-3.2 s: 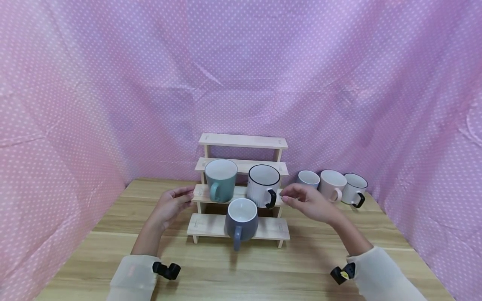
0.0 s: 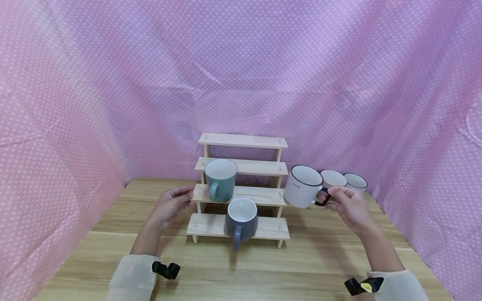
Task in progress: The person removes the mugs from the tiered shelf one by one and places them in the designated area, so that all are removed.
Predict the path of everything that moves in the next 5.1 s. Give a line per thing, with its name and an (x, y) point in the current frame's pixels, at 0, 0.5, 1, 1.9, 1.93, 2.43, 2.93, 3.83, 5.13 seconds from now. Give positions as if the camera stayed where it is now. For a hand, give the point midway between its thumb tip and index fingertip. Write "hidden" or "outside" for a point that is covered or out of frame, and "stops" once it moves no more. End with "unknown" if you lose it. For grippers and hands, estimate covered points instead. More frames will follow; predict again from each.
large white mug with black rim and handle: (304, 186) (332, 186) (351, 191) (367, 205) (367, 206) (369, 211) (370, 215) stops
right hand: (327, 195) (356, 198) (373, 204) (385, 217) (385, 217) unknown

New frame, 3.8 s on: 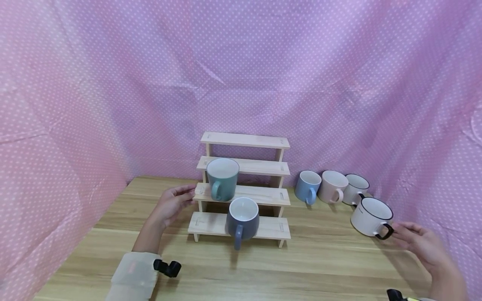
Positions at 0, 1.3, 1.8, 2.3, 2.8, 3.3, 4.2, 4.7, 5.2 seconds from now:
right hand: (396, 230) (305, 197) (273, 195) (247, 197) (224, 200) (215, 202) (216, 197) (218, 190) (222, 185)

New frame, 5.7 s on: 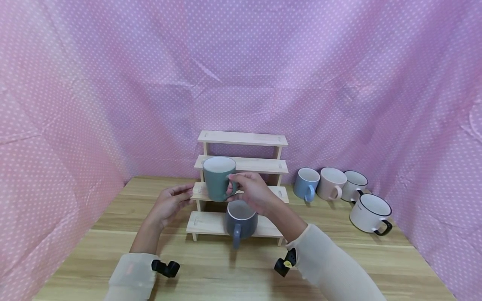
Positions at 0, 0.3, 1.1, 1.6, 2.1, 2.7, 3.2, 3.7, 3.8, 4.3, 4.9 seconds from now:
teal green mug: (220, 178) (224, 173) (253, 164) (279, 163) (307, 168) (330, 184) (344, 197) (348, 207) (348, 207) (346, 211) (345, 211)
right hand: (226, 182) (233, 179) (267, 172) (297, 173) (328, 179) (351, 196) (360, 210) (360, 215) (360, 216) (358, 220) (356, 224)

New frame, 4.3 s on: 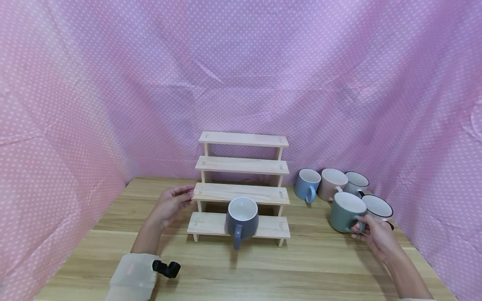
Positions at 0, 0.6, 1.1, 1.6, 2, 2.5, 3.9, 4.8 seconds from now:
right hand: (359, 221) (357, 225) (356, 227) (366, 221) (337, 224) (299, 228) (240, 252) (249, 249)

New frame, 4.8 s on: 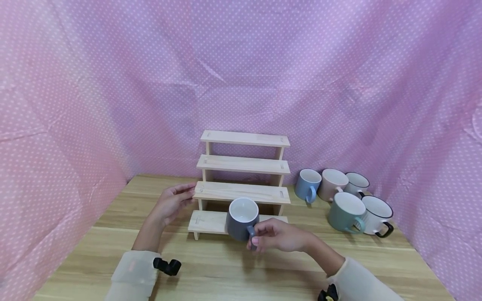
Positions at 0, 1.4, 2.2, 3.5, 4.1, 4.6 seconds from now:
dark gray mug: (243, 219) (263, 217) (296, 203) (320, 205) (318, 210) (316, 211)
right hand: (250, 248) (283, 227) (323, 216) (332, 221) (323, 222) (320, 225)

